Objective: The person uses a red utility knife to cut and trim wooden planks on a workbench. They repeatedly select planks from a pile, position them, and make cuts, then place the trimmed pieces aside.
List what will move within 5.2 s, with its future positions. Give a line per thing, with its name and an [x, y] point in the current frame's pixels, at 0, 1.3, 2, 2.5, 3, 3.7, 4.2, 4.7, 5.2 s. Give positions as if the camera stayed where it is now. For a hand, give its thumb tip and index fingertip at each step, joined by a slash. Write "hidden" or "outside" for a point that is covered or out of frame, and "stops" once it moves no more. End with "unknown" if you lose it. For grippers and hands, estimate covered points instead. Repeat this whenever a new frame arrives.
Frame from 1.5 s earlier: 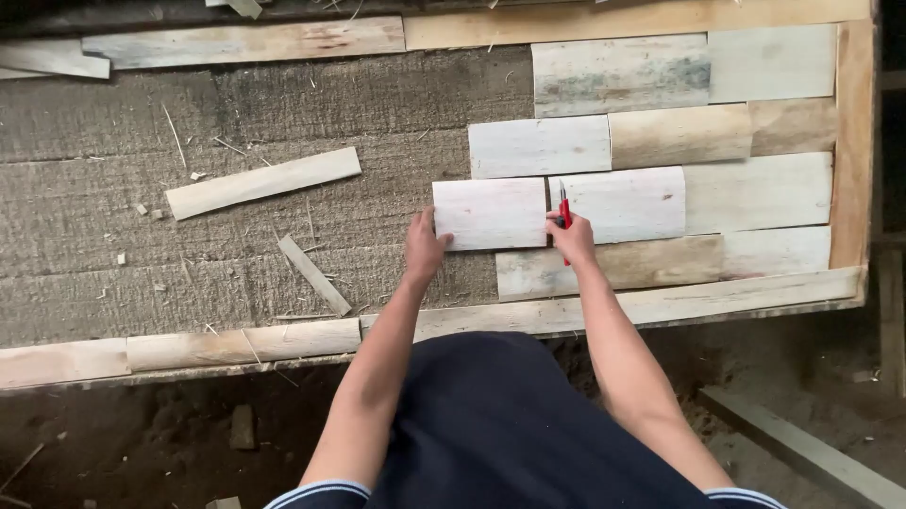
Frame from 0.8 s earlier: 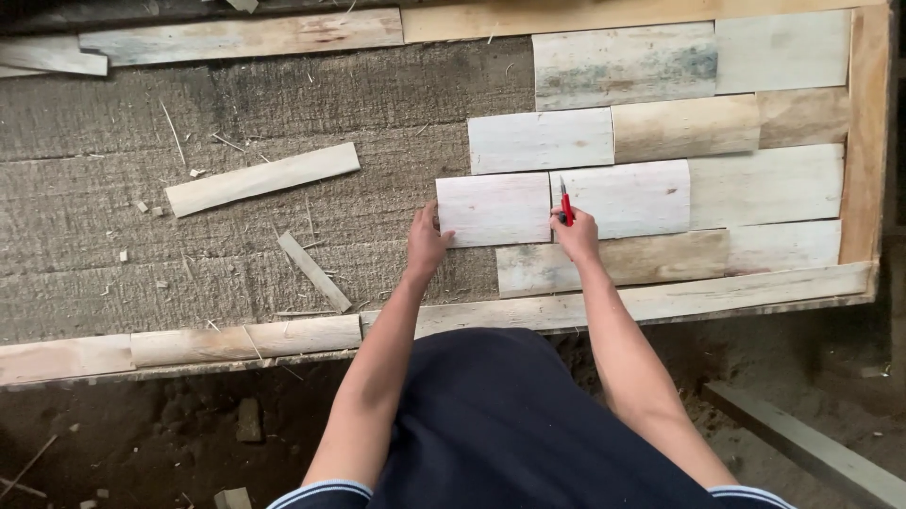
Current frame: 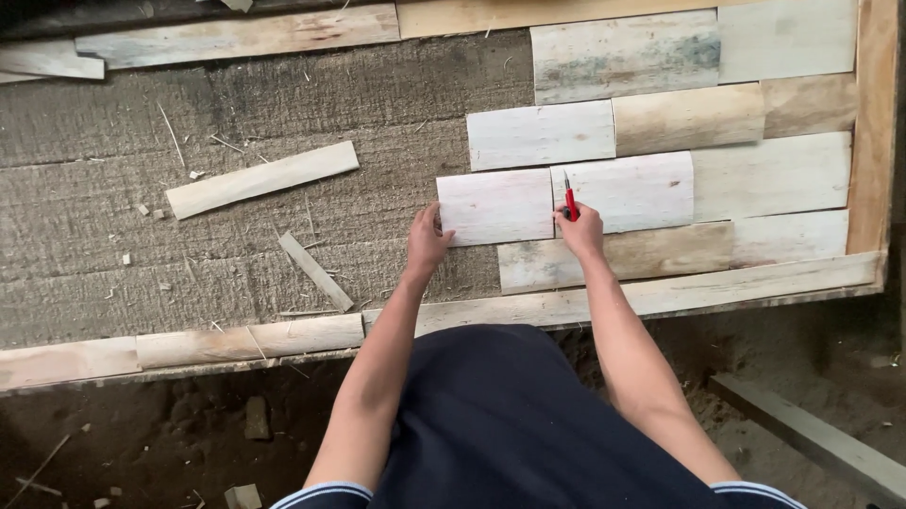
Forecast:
red utility knife: [571, 202] [573, 199] [553, 81] [547, 62] [542, 51] outside [563, 57] [554, 60] [557, 62]
short pinkish-white veneer rectangle: [495, 206] [497, 206] [469, 83] [471, 69] stops
left hand: [452, 234]/[437, 205] [450, 230]/[437, 205] [430, 112]/[404, 78] [445, 116]/[412, 61] [445, 120]/[413, 65] stops
right hand: [553, 216]/[554, 212] [553, 215]/[558, 209] [530, 95]/[535, 86] [532, 74]/[534, 67] [529, 63]/[531, 59] outside [544, 60]/[553, 63] [534, 71]/[545, 67] [536, 70]/[545, 67]

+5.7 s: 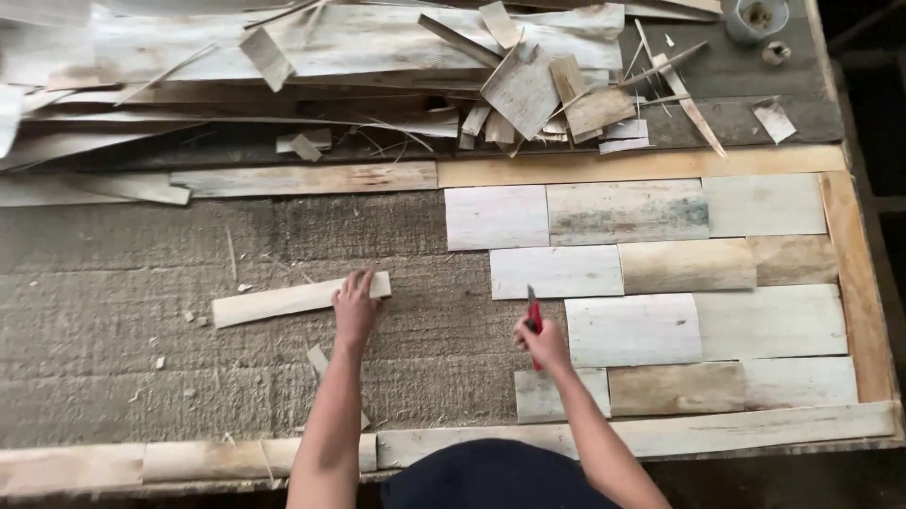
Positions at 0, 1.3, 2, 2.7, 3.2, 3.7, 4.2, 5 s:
red utility knife: [534, 320] [425, 377] [415, 368] [409, 365] [390, 375] [396, 371] [396, 373] [423, 357]
left hand: [378, 302]/[373, 270] [289, 430]/[282, 410] [249, 392]/[212, 351] [254, 383]/[214, 346] [256, 384]/[214, 348] [258, 382]/[216, 348] [256, 381]/[214, 347] [242, 385]/[202, 350]
right hand: [511, 326]/[515, 332] [419, 395]/[429, 374] [409, 390]/[433, 360] [404, 389]/[429, 362] [381, 407]/[411, 371] [391, 401]/[419, 367] [388, 401]/[417, 368] [417, 377]/[431, 366]

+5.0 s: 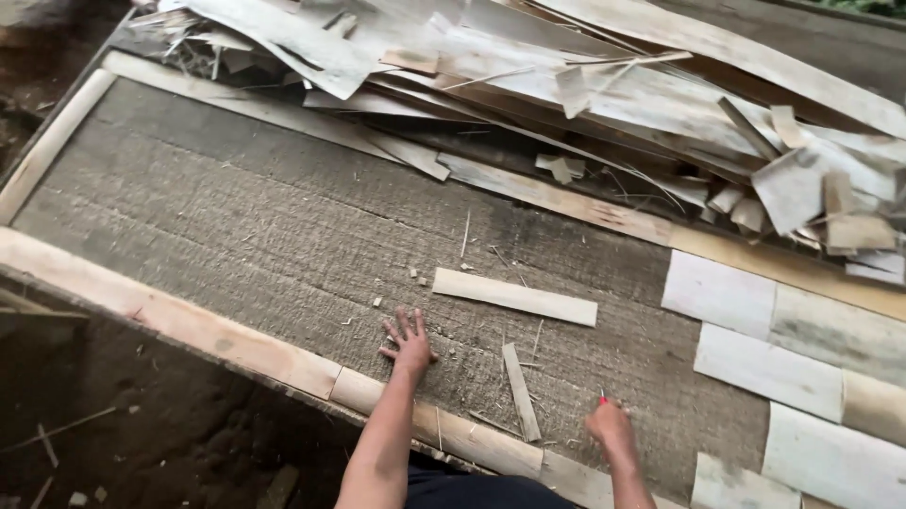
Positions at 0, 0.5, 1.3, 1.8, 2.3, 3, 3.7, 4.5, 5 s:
red utility knife: [603, 402] [621, 386] [670, 163] [699, 77] [680, 70] [650, 72] [664, 32] [629, 65] [655, 56]
wide pale veneer sheet with gray stains: [651, 106] [651, 106] [651, 106] [631, 47] [662, 23] [627, 34] hidden hidden hidden
long veneer plank with dark knot: hidden hidden hidden [633, 89] [633, 89] [643, 74] [659, 39] [690, 33] [690, 33]
long smooth white veneer plank: hidden hidden hidden hidden hidden hidden [609, 77] [609, 77] [621, 31]
pale veneer plank with brown streaks: hidden hidden hidden hidden hidden hidden hidden [571, 63] [593, 18]
left hand: [442, 357]/[421, 312] [423, 341]/[415, 314] [468, 266]/[458, 242] [465, 269]/[457, 243] stops
right hand: [597, 418]/[606, 413] [620, 404]/[624, 387] [662, 133]/[662, 142] [700, 52]/[700, 57] [664, 47]/[673, 46] [648, 74]/[652, 71] [667, 25]/[665, 29] [632, 68]/[630, 71] [659, 53]/[655, 54]

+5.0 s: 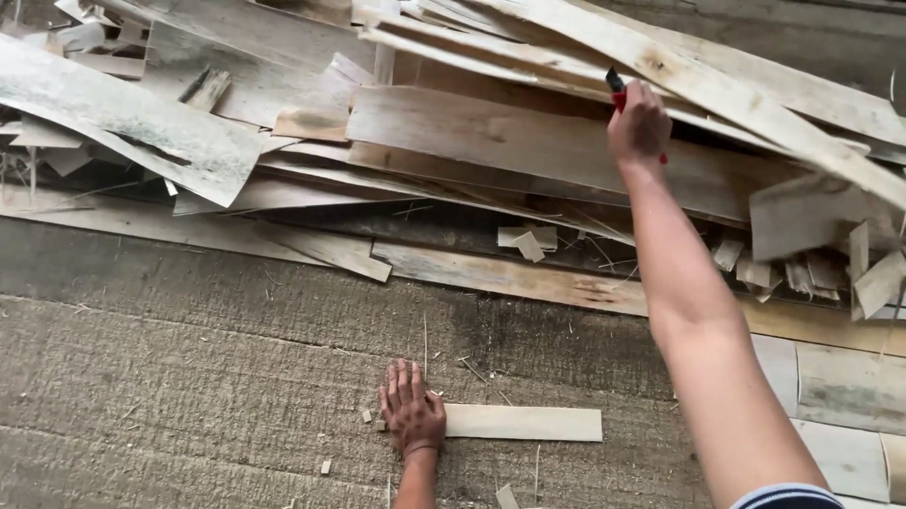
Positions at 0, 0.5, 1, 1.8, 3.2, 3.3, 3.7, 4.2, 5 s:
red utility knife: [621, 100] [579, 162] [519, 210] [597, 200] [456, 258] [461, 277] [491, 284] [520, 379] outside
long warped whitish veneer plank: [538, 144] [538, 144] [507, 173] [501, 143] [437, 190] [433, 214] [436, 217] [487, 289] [551, 488]
long smooth white veneer plank: [580, 88] [577, 125] [577, 125] [577, 125] [577, 125] [577, 125] [577, 125] hidden hidden
left hand: [432, 393]/[414, 363] [431, 392]/[414, 363] [431, 393]/[415, 364] [432, 392]/[415, 361] [430, 393]/[415, 364] [429, 395]/[415, 366] [431, 398]/[415, 369] [431, 397]/[417, 368] outside
right hand: [627, 96]/[621, 98] [566, 183]/[574, 165] [511, 217]/[510, 204] [598, 165]/[599, 172] [439, 225]/[448, 241] [446, 243]/[455, 251] [484, 247]/[489, 250] [508, 339]/[520, 351] outside

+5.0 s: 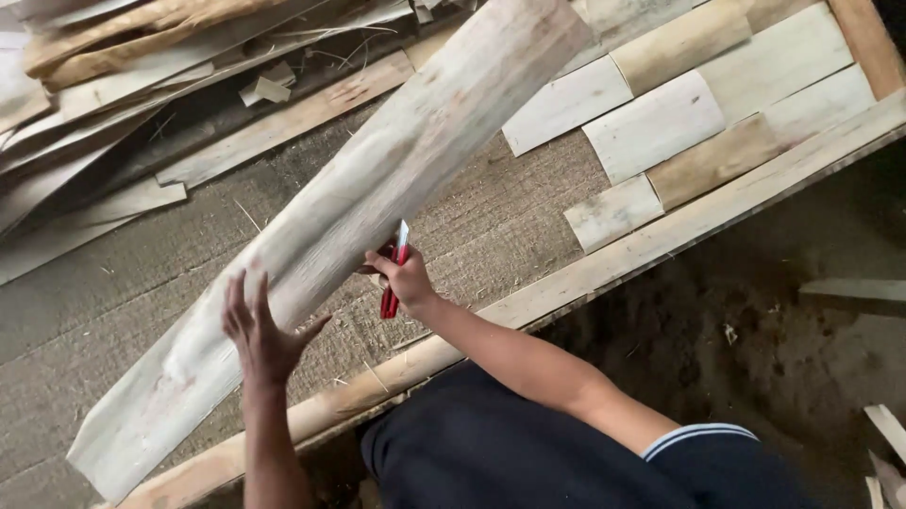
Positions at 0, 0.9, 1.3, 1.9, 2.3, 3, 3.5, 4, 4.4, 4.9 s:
red utility knife: [395, 271] [517, 291] [468, 300] [476, 277] [394, 247] [580, 210] [568, 181] [601, 164] [616, 174] [550, 186]
small thin veneer offcut: [430, 303] [430, 303] [437, 299] [440, 296] [324, 260] [291, 246] stops
long warped whitish veneer plank: [333, 233] [329, 297] [312, 314] [304, 310] [314, 315] [325, 312] [337, 299] [369, 270] [370, 266] [267, 279]
left hand: [327, 315]/[266, 273] [341, 358]/[322, 283] [339, 355]/[326, 284] [327, 352]/[313, 281] [335, 353]/[322, 284] [424, 307]/[402, 235] [430, 294]/[411, 224] [463, 265]/[448, 196] [467, 267]/[450, 193] [385, 282]/[371, 204]
right hand: [369, 257]/[377, 251] [496, 252]/[507, 246] [451, 314]/[459, 303] [469, 304]/[472, 301] [377, 268]/[388, 261] [558, 207]/[558, 209] [555, 198]/[553, 192] [591, 172]/[588, 166] [589, 165]/[594, 164] [524, 181]/[533, 175]

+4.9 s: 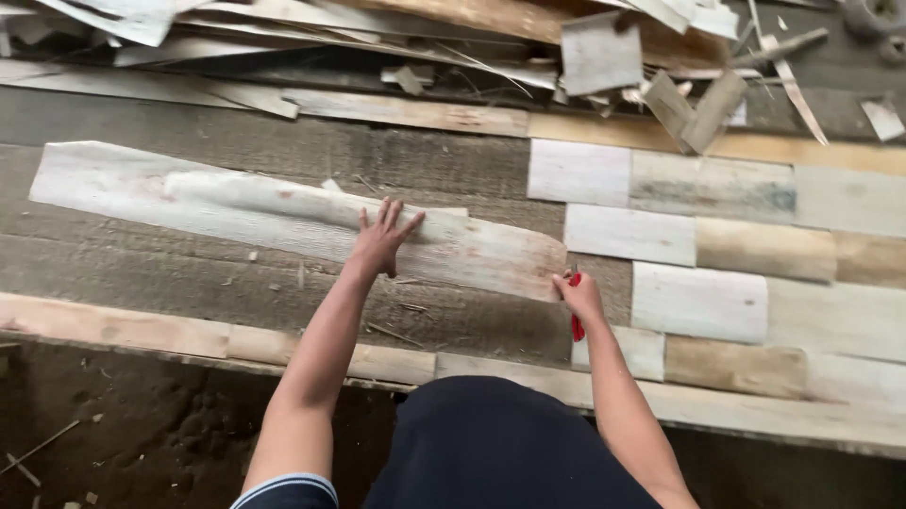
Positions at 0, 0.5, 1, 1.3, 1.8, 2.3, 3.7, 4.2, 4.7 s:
red utility knife: [575, 294] [474, 233] [563, 86] [587, 1] outside outside outside outside outside
long warped whitish veneer plank: [304, 219] [226, 207] [245, 182] stops
left hand: [390, 282]/[421, 215] [345, 253]/[345, 198] [399, 173]/[383, 154] [401, 180]/[384, 159] stops
right hand: [555, 276]/[566, 276] [463, 235]/[465, 240] [550, 91]/[557, 96] outside outside outside outside outside outside

